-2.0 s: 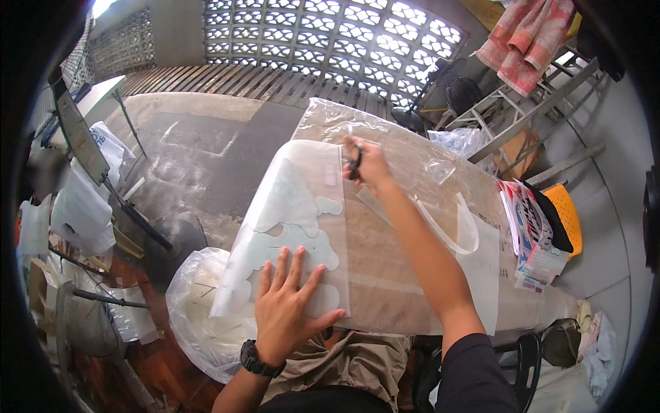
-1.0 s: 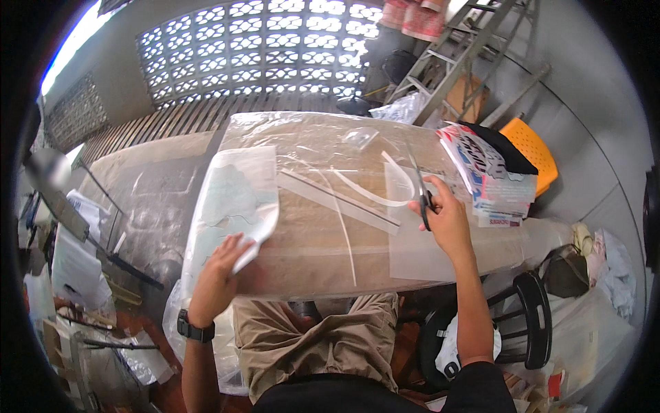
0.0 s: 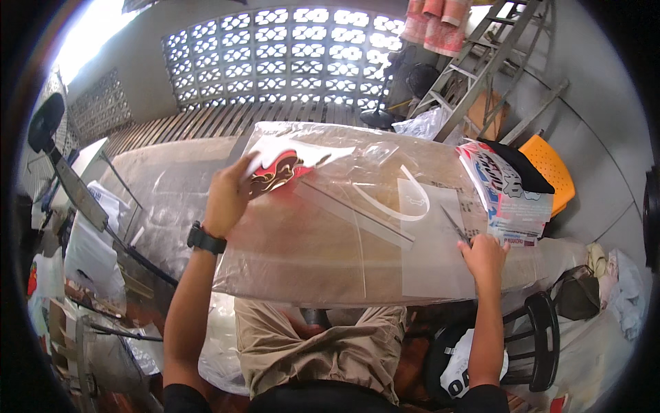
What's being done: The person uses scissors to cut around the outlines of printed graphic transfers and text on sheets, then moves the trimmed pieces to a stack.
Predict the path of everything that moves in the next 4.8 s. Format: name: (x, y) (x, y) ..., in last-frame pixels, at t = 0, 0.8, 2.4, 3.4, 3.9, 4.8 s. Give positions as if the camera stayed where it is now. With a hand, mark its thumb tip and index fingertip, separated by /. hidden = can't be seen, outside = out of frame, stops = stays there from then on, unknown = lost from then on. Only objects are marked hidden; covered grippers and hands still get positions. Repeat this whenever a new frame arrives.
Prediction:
black-handled scissors: (457, 227) (461, 240) stops
red demon mask transfer sheet: (289, 163) (140, 213) (559, 123) (520, 174) (515, 180) (514, 181)
straight film strip: (354, 214) (264, 268) hidden hidden hidden hidden
left hand: (248, 174)/(256, 155) (83, 233)/(90, 228) (519, 56)/(521, 20) (343, 210)/(348, 186) (347, 220)/(356, 199) (364, 202)/(368, 195)
right hand: (453, 239)/(469, 239) (315, 309)/(300, 288) (535, 175)/(532, 172) (552, 205)/(546, 211) (509, 152)/(520, 152) (504, 173)/(507, 174)

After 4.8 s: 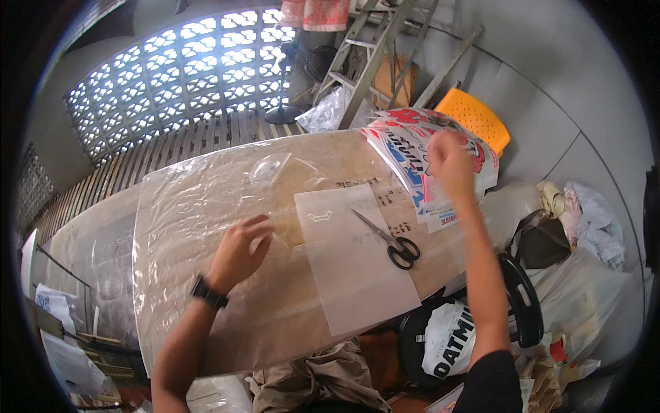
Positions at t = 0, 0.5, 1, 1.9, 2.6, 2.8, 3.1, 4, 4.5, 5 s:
black-handled scissors: (392, 242) (381, 241) (293, 387) (270, 410) (267, 410) (267, 409) (267, 409) (255, 401) outside (236, 407)
translucent film with small white text logo: (354, 258) (338, 256) (215, 337) (230, 339) (227, 342) (227, 342) (225, 343) (235, 344) (233, 360) (189, 371)
left hand: (267, 235)/(270, 224) (301, 206)/(295, 195) (209, 374)/(167, 356) (241, 396)/(208, 379) (240, 396)/(204, 378) (241, 397)/(205, 378) (240, 396)/(204, 379) (247, 401)/(211, 382) (204, 386)/(184, 366) (166, 368)/(160, 354)
right hand: (426, 149)/(430, 148) (394, 247)/(397, 231) (321, 409)/(304, 382) outside outside outside outside outside/(262, 404) outside outside

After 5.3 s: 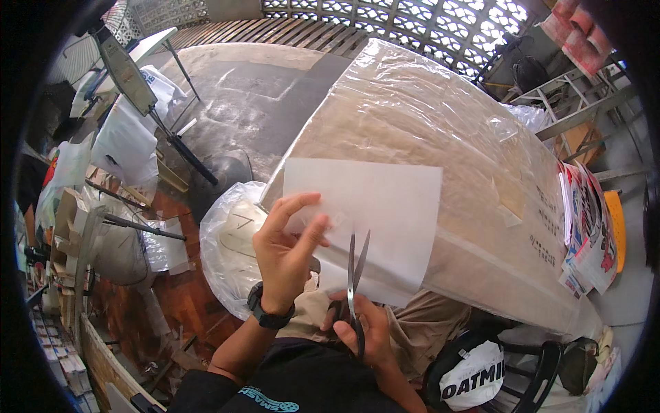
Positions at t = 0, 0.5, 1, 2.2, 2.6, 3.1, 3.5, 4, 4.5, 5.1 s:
black-handled scissors: (352, 291) (354, 280) (353, 280) (344, 292) (344, 291) (343, 290) (348, 279) (369, 249) (397, 248) (420, 298)
translucent film with small white text logo: (361, 222) (358, 222) (356, 224) (339, 233) (339, 232) (340, 232) (350, 233) (324, 213) (390, 227) (379, 291)
large blank film offcut: hidden hidden hidden hidden hidden hidden hidden (403, 233) (349, 256) (246, 267)
left hand: (320, 220)/(317, 196) (346, 234)/(325, 191) (344, 235)/(321, 193) (325, 251)/(299, 213) (326, 252)/(299, 213) (327, 251)/(299, 211) (334, 253)/(307, 211) (339, 250)/(312, 202) (343, 284)/(321, 251) (244, 273)/(239, 280)
right hand: (331, 323)/(332, 298) (333, 311)/(340, 294) (335, 310)/(340, 295) (328, 322)/(333, 307) (328, 322)/(334, 308) (328, 321)/(335, 307) (331, 307)/(338, 294) (350, 269)/(352, 253) (367, 263)/(375, 247) (389, 312)/(401, 289)

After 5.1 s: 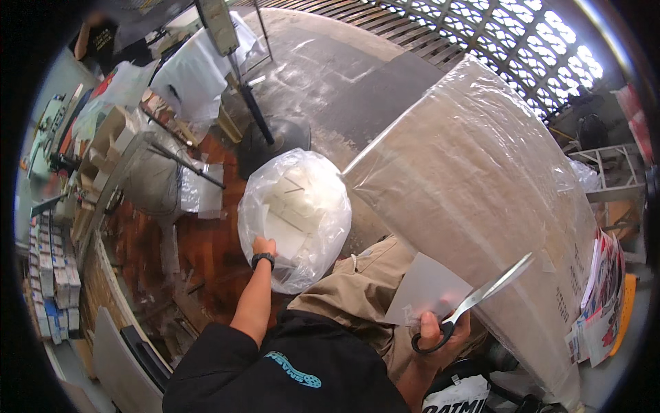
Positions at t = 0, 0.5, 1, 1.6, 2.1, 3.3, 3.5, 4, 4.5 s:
black-handled scissors: (461, 310) (494, 296) (527, 329) (486, 293) (492, 289) (494, 281) (492, 280) (476, 271) (541, 288)
translucent film with small white text logo: (427, 293) (478, 269) (535, 272) (567, 244) (569, 246) (556, 249) (547, 248) (499, 230) (501, 250)
large blank film offcut: (285, 231) (366, 242) stops
left hand: (279, 237)/(272, 242) (463, 282)/(468, 258) (502, 261)/(522, 236) (524, 260)/(556, 219) (524, 267)/(555, 217) (515, 269)/(545, 225) (508, 271)/(536, 227) (484, 258)/(495, 223) (495, 258)/(500, 205)
right hand: (432, 315)/(446, 297) (469, 290)/(486, 282) (510, 318)/(517, 311) (452, 302)/(473, 285) (461, 296)/(476, 285) (465, 292)/(482, 283) (463, 289)/(478, 281) (462, 275)/(461, 269) (519, 269)/(530, 262)

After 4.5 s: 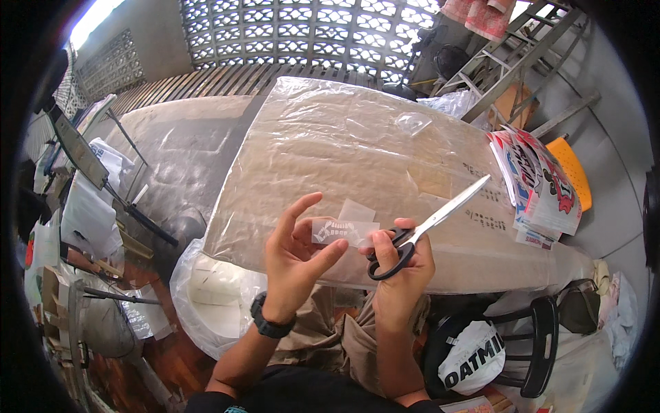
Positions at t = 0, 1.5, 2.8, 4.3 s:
black-handled scissors: (418, 233) (360, 270) (361, 269) (474, 257)
translucent film with small white text logo: (345, 232) (337, 201) (343, 202) (408, 233)
small blank film offcut: (357, 213) hidden hidden (338, 221)
left hand: (342, 243)/(320, 198) (347, 225)/(329, 181) (353, 226)/(336, 182) (319, 224)/(326, 215)
right hand: (376, 235)/(390, 220) (318, 315)/(342, 274) (323, 309)/(345, 276) (460, 259)/(462, 252)

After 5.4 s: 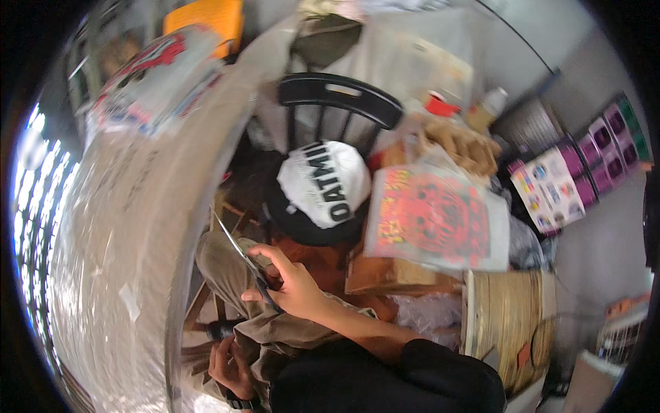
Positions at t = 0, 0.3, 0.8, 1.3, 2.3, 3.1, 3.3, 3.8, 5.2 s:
black-handled scissors: (253, 271) (224, 260) (179, 242) (158, 250) (149, 253) (149, 253) (149, 253) (149, 253) hidden
translucent film with small white text logo: (130, 301) (130, 301) (136, 303) (135, 329) hidden hidden hidden hidden hidden
daruma print transfer sheet: (435, 219) (435, 219) (435, 219) (435, 219) (435, 219) (430, 223) (442, 229) (438, 219) (270, 267)
left hand: (231, 349)/(229, 342) (262, 322)/(262, 313) (183, 328)/(151, 309) (127, 340)/(120, 336) (162, 307)/(150, 300) (243, 299)/(241, 290) (268, 296)/(266, 292) (280, 263)/(275, 251) (162, 318)/(156, 300)
right hand: (246, 295)/(256, 247) (346, 236)/(365, 217) (183, 257)/(175, 221) (174, 257)/(166, 242) (165, 28)/(176, 26) (475, 241)/(483, 249) (494, 248)/(503, 251) (497, 219)/(498, 216) (481, 219)/(480, 220)

